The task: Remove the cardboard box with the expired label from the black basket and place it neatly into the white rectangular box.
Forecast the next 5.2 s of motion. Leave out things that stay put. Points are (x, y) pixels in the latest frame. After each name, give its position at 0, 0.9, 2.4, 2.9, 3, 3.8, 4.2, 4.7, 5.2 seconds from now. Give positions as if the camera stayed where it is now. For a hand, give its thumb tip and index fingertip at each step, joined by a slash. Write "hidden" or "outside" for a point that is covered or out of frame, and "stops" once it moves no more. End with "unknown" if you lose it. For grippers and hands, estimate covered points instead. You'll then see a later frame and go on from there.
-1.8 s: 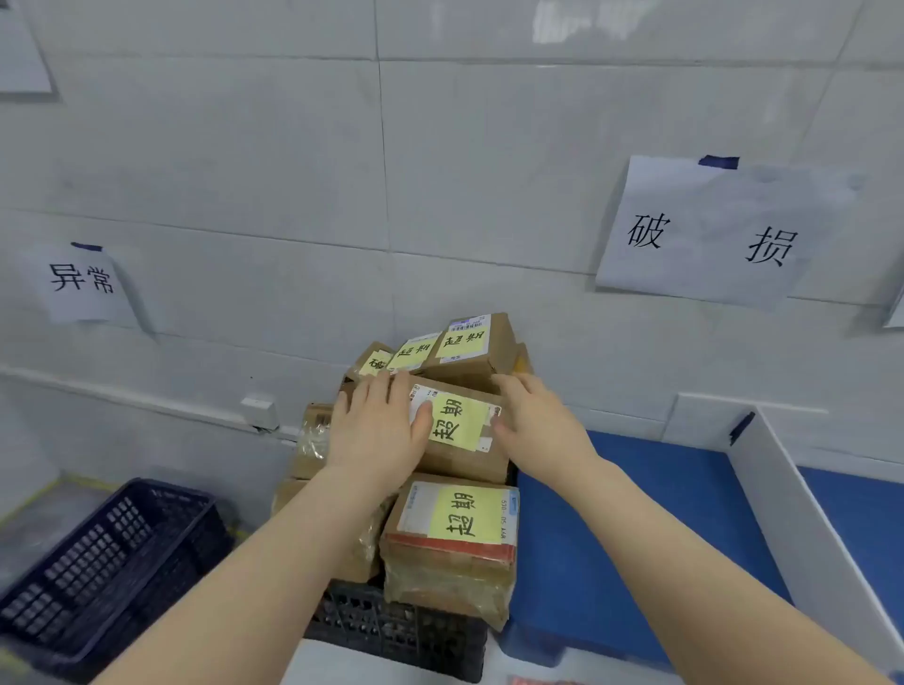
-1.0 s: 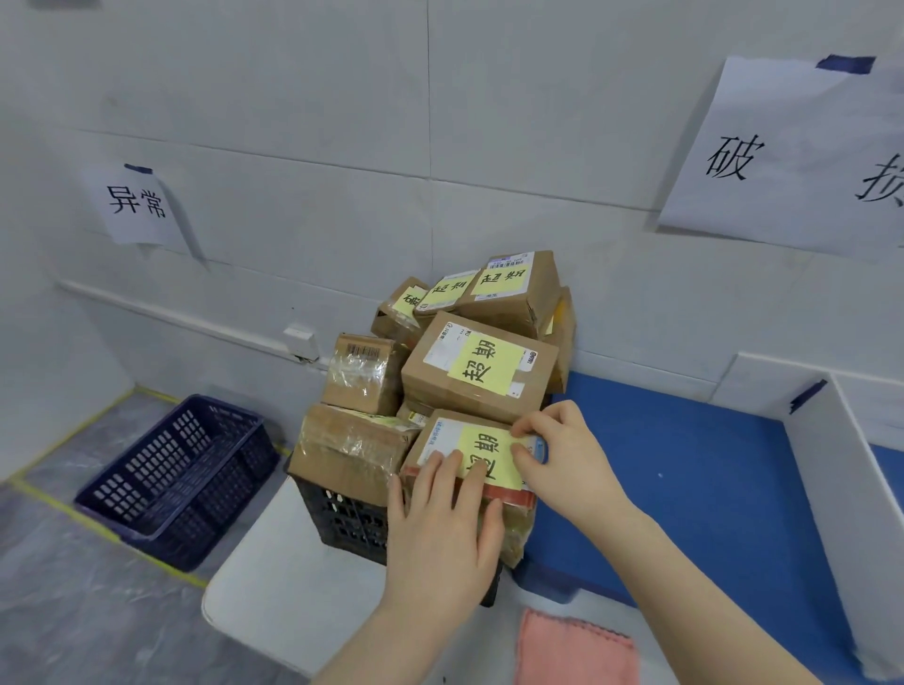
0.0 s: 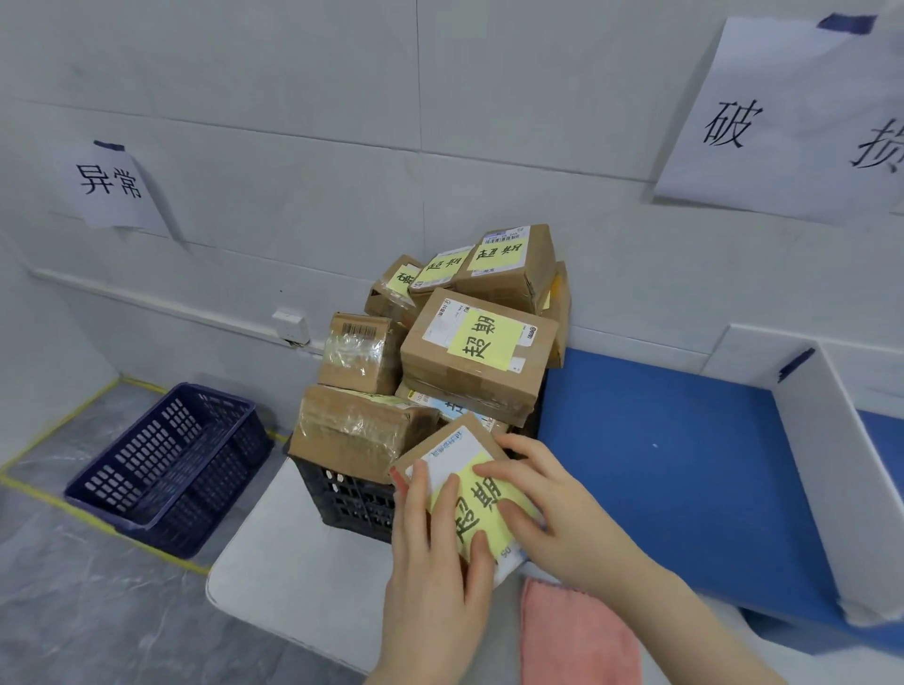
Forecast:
red-edged cardboard box with yellow note: (470, 497) (543, 378) outside outside outside (866, 409) (859, 410) stops
left hand: (481, 533)/(457, 471) (527, 406)/(539, 331) outside outside outside (868, 404)/(848, 382) outside (707, 451)/(686, 415) (586, 476)/(577, 436)
right hand: (502, 496)/(473, 469) (570, 411)/(570, 356) outside outside outside (878, 417)/(869, 396) outside (759, 450)/(725, 413) (614, 435)/(590, 402)

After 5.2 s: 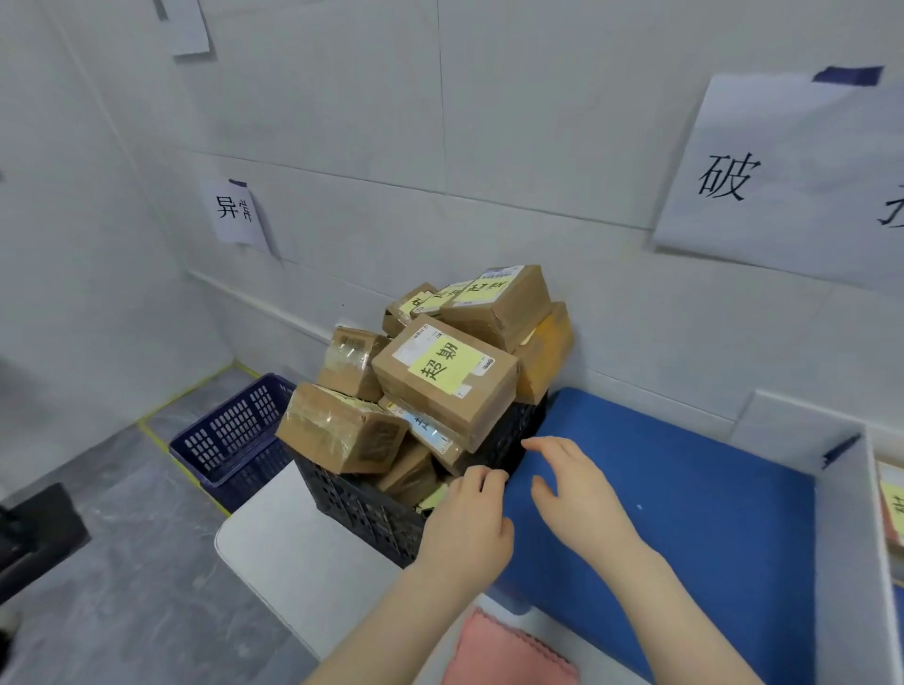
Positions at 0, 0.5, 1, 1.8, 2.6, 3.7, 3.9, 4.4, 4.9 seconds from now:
larger cardboard box with yellow note: (445, 376) (444, 376) (441, 394) (484, 354) outside outside outside outside outside
left hand: (497, 505)/(504, 467) (443, 384)/(425, 353) (445, 392)/(420, 359) (452, 358)/(460, 308) outside outside outside outside outside
right hand: (538, 473)/(520, 436) (499, 360)/(477, 345) (466, 381)/(448, 358) (499, 360)/(488, 321) outside outside outside outside outside

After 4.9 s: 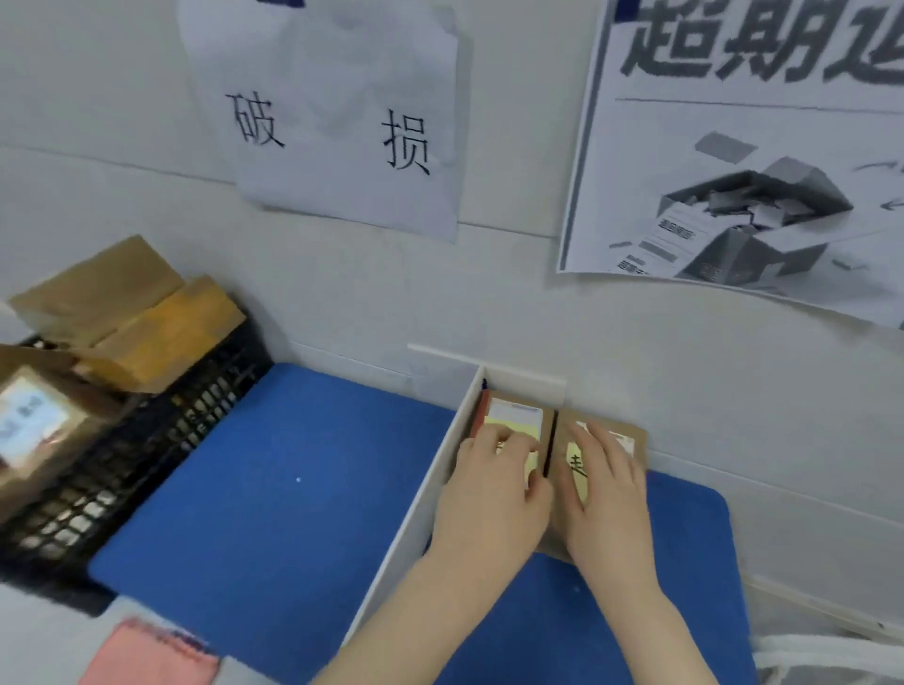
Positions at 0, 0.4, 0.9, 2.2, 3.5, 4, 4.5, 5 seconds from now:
tape-wrapped cardboard box with yellow note and scribbled label: outside outside outside outside outside outside outside (830, 679)
left hand: (534, 466)/(539, 438) (93, 517)/(93, 473) outside outside outside outside outside outside/(789, 625)
right hand: (562, 465)/(566, 424) (159, 492)/(157, 446) outside outside outside outside outside outside/(829, 642)

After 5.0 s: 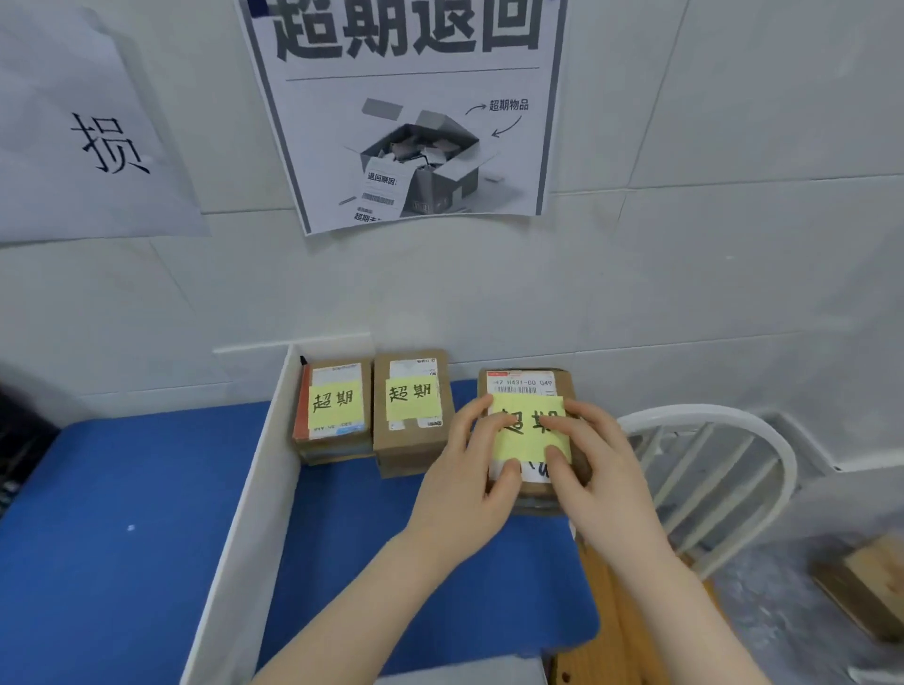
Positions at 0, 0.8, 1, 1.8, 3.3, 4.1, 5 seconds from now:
tape-wrapped cardboard box with yellow note and scribbled label: (528, 434) (487, 391) stops
left hand: (518, 463)/(518, 421) (481, 414)/(475, 389) (481, 408)/(475, 378) outside outside outside outside
right hand: (550, 448)/(541, 420) (500, 398)/(491, 382) (499, 394)/(489, 376) (94, 556)/(63, 512) outside outside outside

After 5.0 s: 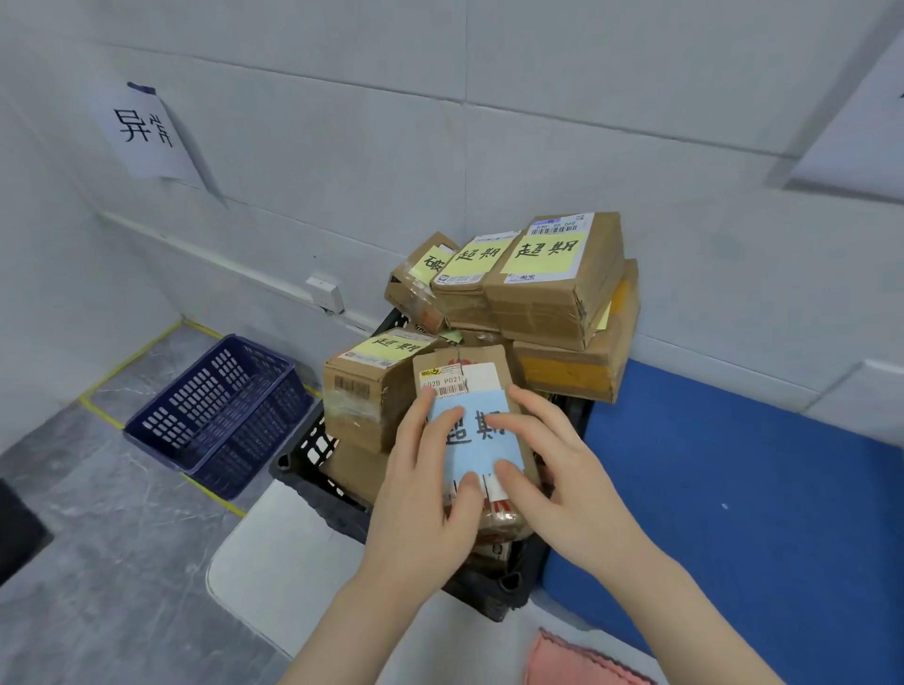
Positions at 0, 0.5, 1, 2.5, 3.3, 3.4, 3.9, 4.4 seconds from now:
cardboard box with blue note: (475, 435) outside hidden outside outside stops
left hand: (473, 470)/(464, 405) (892, 634)/(878, 485) unknown
right hand: (497, 458)/(483, 417) outside unknown

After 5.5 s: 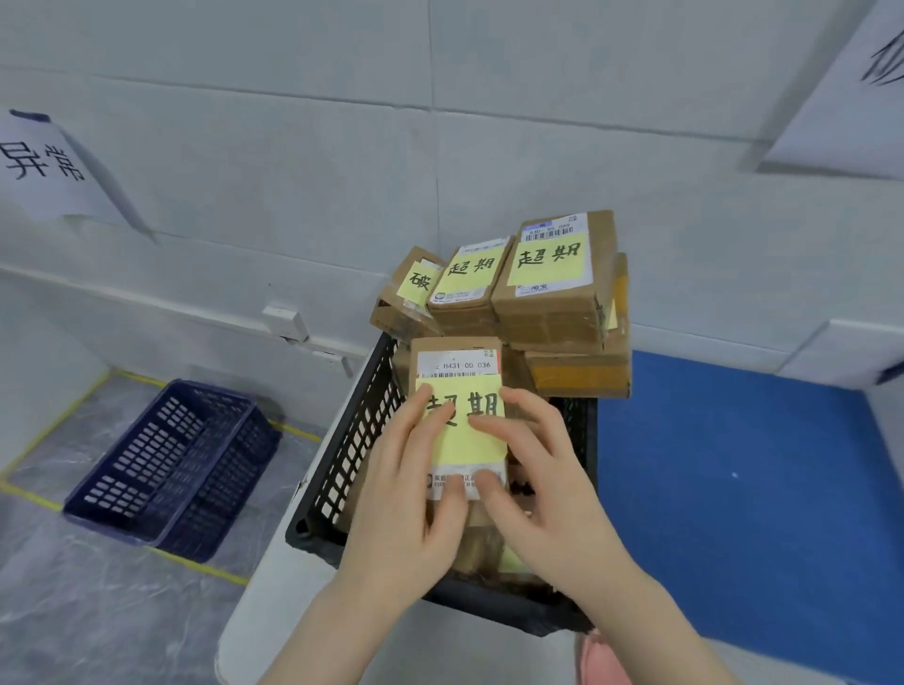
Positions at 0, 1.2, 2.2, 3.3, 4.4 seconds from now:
narrow cardboard box with yellow note and barcode: (460, 421) outside outside outside hidden
left hand: (454, 470)/(452, 401) outside outside outside (569, 494)/(538, 437)
right hand: (482, 468)/(471, 418) outside outside outside (669, 439)/(641, 403)

